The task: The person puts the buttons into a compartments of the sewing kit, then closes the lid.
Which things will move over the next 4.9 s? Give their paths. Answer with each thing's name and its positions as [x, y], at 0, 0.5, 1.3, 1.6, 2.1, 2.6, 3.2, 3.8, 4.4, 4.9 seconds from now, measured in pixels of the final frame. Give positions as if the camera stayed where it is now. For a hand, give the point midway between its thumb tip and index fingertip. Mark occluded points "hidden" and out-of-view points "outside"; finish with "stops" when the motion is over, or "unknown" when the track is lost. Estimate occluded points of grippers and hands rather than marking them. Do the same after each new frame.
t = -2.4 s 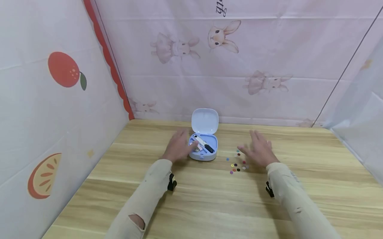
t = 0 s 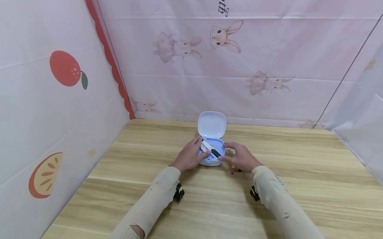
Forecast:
right hand: [218, 152] [218, 151] [218, 152] [218, 152] [219, 152] [219, 152] [219, 152] [220, 150] [229, 155] [226, 159]

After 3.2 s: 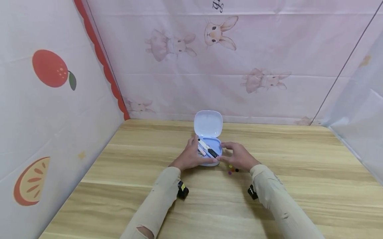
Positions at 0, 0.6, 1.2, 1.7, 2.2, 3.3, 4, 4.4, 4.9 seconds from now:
blue button: hidden hidden [226, 160] hidden hidden hidden [222, 144] [217, 141] hidden
right hand: [216, 152] [217, 149] [226, 154] [223, 159] [223, 160] [225, 158] [223, 144] [214, 141] [209, 141]

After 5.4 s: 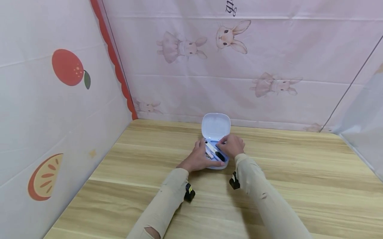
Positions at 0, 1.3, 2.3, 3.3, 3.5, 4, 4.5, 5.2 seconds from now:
right hand: [215, 145] [215, 144] [214, 144] [226, 142] [231, 145] [240, 154] stops

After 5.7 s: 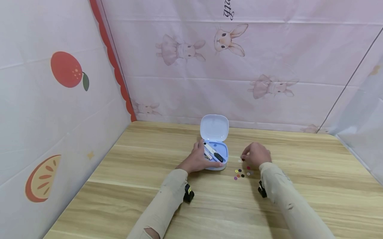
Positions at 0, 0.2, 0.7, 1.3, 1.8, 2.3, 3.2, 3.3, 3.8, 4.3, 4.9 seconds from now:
teal button: hidden hidden hidden hidden hidden [233, 149] [222, 148] [221, 148] [218, 149] stops
right hand: [239, 157] [239, 157] [240, 157] [240, 157] [241, 156] [232, 149] [220, 147] [219, 147] [216, 149] stops

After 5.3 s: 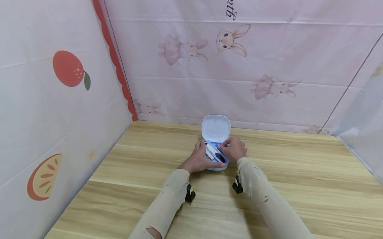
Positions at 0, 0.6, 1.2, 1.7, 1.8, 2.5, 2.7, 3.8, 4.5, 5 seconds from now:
right hand: [217, 148] [217, 147] [217, 147] [218, 147] [219, 147] [233, 146] [236, 148] [238, 159] stops

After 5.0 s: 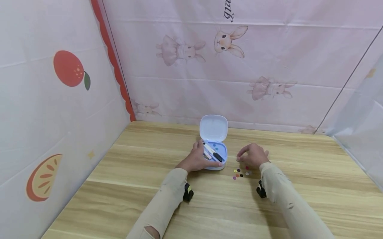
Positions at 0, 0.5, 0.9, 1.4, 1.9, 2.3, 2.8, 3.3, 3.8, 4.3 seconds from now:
white button: [238, 161] [238, 161] [238, 161] [238, 160] [238, 160] [238, 160] [236, 157] [235, 153] [233, 150] [228, 148]
right hand: [234, 158] [235, 157] [235, 159] [235, 159] [236, 160] [237, 160] [236, 160] [235, 156] [231, 149] [225, 148]

